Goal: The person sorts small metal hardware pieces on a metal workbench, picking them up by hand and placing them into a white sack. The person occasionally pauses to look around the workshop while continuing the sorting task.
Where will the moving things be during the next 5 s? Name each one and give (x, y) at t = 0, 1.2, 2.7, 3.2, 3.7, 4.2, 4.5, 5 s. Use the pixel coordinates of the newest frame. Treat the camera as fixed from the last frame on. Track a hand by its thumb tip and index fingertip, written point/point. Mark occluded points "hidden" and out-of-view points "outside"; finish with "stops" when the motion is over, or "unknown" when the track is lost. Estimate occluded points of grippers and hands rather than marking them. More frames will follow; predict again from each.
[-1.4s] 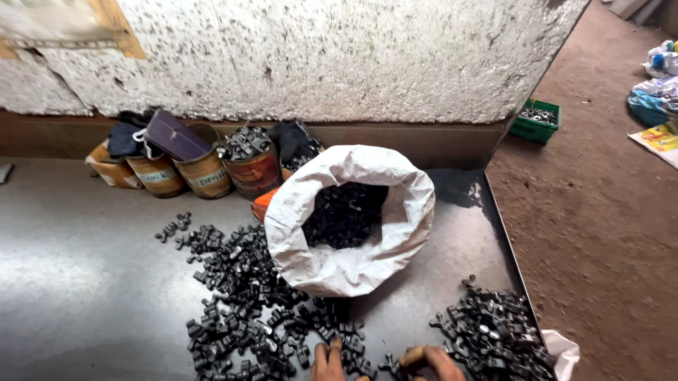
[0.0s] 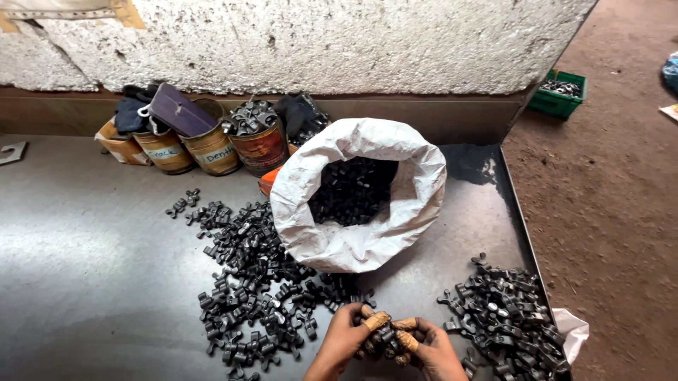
handful of dark metal pieces: hidden hidden hidden hidden (374, 349) (405, 347) (397, 349) hidden
left hand: (379, 318)/(375, 317) (352, 344)/(345, 301) (362, 341)/(352, 316) (386, 353)/(384, 333) (355, 287)/(347, 263) (371, 350)/(367, 325) (390, 356)/(379, 327) (356, 274)/(353, 257)
right hand: (402, 334)/(397, 326) (394, 350)/(407, 315) (395, 345)/(404, 329) (409, 352)/(399, 341) (381, 364)/(374, 339) (405, 359)/(407, 333) (416, 352)/(408, 334) (383, 358)/(380, 331)

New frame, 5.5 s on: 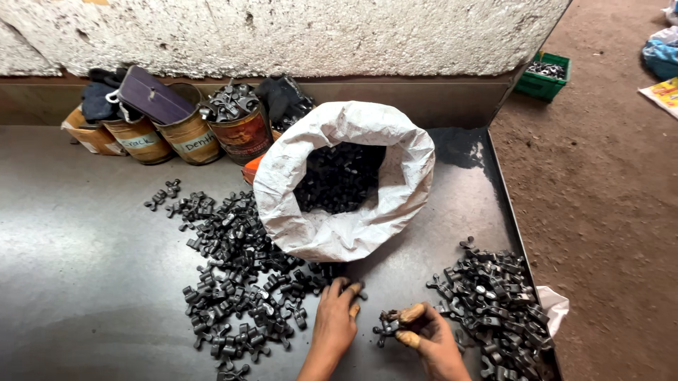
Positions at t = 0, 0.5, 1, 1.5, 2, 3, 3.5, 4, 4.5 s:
handful of dark metal pieces: hidden hidden hidden hidden hidden hidden hidden (399, 346) (396, 327)
left hand: (357, 306)/(360, 285) (388, 348)/(375, 326) (335, 261)/(327, 243) (349, 312)/(351, 301) (361, 319)/(363, 311) (263, 357)/(229, 326) (257, 337)/(251, 305) (336, 320)/(304, 284) (330, 311)/(322, 293)
right hand: (402, 336)/(409, 318) (408, 333)/(402, 317) (369, 333)/(373, 308) (382, 330)/(382, 308) (396, 322)/(389, 311) unknown

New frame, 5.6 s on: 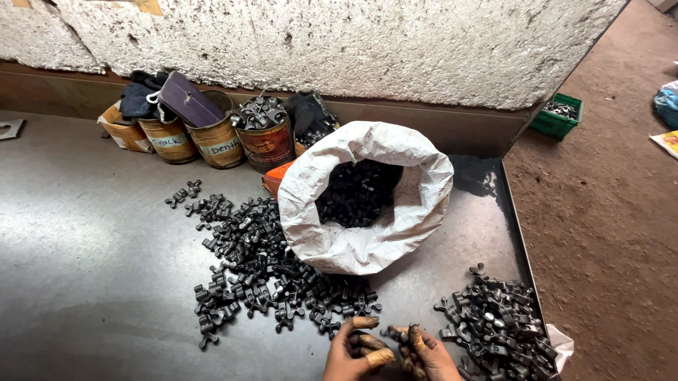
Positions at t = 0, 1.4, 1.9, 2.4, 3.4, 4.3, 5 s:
handful of dark metal pieces: hidden hidden (375, 348) (377, 340) (391, 342) hidden hidden
left hand: (385, 354)/(375, 329) (363, 373)/(364, 320) (370, 371)/(360, 321) (363, 368)/(344, 308) (377, 330)/(374, 319) (354, 320)/(353, 305) (383, 349)/(379, 335)
right hand: (408, 326)/(392, 325) (397, 354)/(401, 328) (403, 358)/(400, 330) (387, 345)/(385, 320) (407, 337)/(400, 331) (390, 354)/(397, 329) (406, 335)/(401, 322)

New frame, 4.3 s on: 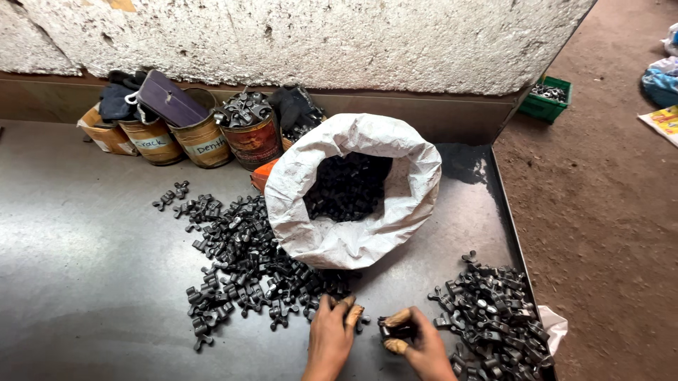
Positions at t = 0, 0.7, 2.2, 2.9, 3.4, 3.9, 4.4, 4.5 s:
handful of dark metal pieces: hidden hidden hidden hidden hidden (374, 321) (381, 336) (377, 336)
left hand: (351, 313)/(350, 299) (381, 340)/(377, 326) (387, 343)/(369, 303) (347, 334)/(324, 306) (308, 328)/(277, 279) (342, 347)/(320, 301) (384, 351)/(372, 321) (389, 348)/(376, 329)
right hand: (389, 344)/(394, 320) (404, 325)/(398, 312) (405, 336)/(391, 321) (380, 336)/(378, 319) (345, 298)/(336, 271) (387, 331)/(386, 297) (398, 347)/(394, 317) (395, 350)/(393, 315)

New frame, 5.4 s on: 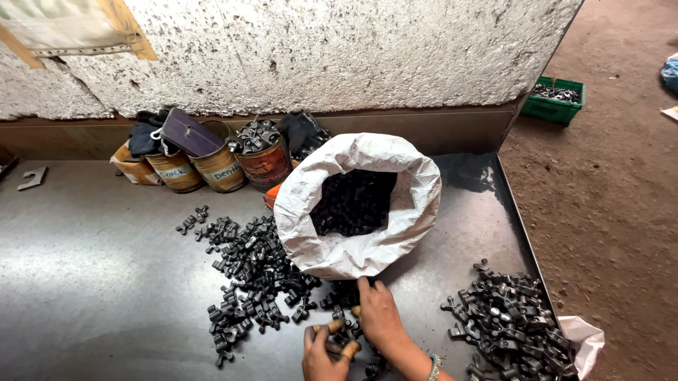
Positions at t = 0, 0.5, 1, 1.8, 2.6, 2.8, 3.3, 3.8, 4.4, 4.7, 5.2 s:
handful of dark metal pieces: hidden hidden hidden hidden hidden hidden (398, 351) (412, 354) hidden hidden hidden
handful of dark metal pieces: hidden hidden hidden hidden hidden hidden hidden hidden (402, 339) (402, 341) (407, 352)
left hand: (355, 345)/(340, 320) outside/(368, 351) (384, 375)/(385, 352) (369, 348)/(363, 330) (410, 373)/(397, 358) (385, 331)/(372, 325) (362, 303)/(356, 290) (401, 347)/(400, 340) (362, 289)/(353, 276) (368, 303)/(363, 289) (390, 345)/(387, 338)
right hand: (363, 308)/(362, 286) (402, 336)/(404, 323) (506, 380)/(501, 356) (400, 377)/(404, 351) (418, 370)/(413, 345) (408, 360)/(413, 330) (405, 359)/(396, 347) (437, 347)/(433, 331) (407, 352)/(404, 327) (406, 351)/(399, 333) (432, 348)/(425, 331)

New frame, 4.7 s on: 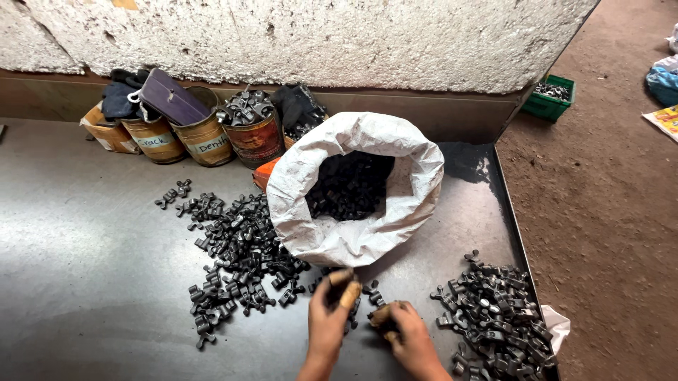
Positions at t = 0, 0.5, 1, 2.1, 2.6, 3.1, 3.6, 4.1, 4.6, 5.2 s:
handful of dark metal pieces: hidden hidden hidden (396, 328) (392, 340) hidden hidden hidden hidden hidden
handful of dark metal pieces: hidden hidden hidden hidden hidden hidden (401, 318) (400, 334) (406, 343) hidden
left hand: (355, 288)/(350, 273) (373, 329)/(370, 322) (383, 319)/(372, 313) (367, 328)/(351, 297) (382, 333)/(375, 321) (359, 286)/(343, 259) (375, 339)/(364, 305) (400, 347)/(394, 327) (403, 361)/(399, 344) (355, 284)/(345, 278)
right hand: (388, 335)/(383, 317) (414, 333)/(408, 316) (399, 329)/(396, 315) (408, 335)/(405, 315) (398, 339)/(386, 323) (390, 305)/(367, 279) (403, 329)/(403, 308) (414, 344)/(405, 324) (412, 348)/(400, 331) (376, 334)/(386, 315)

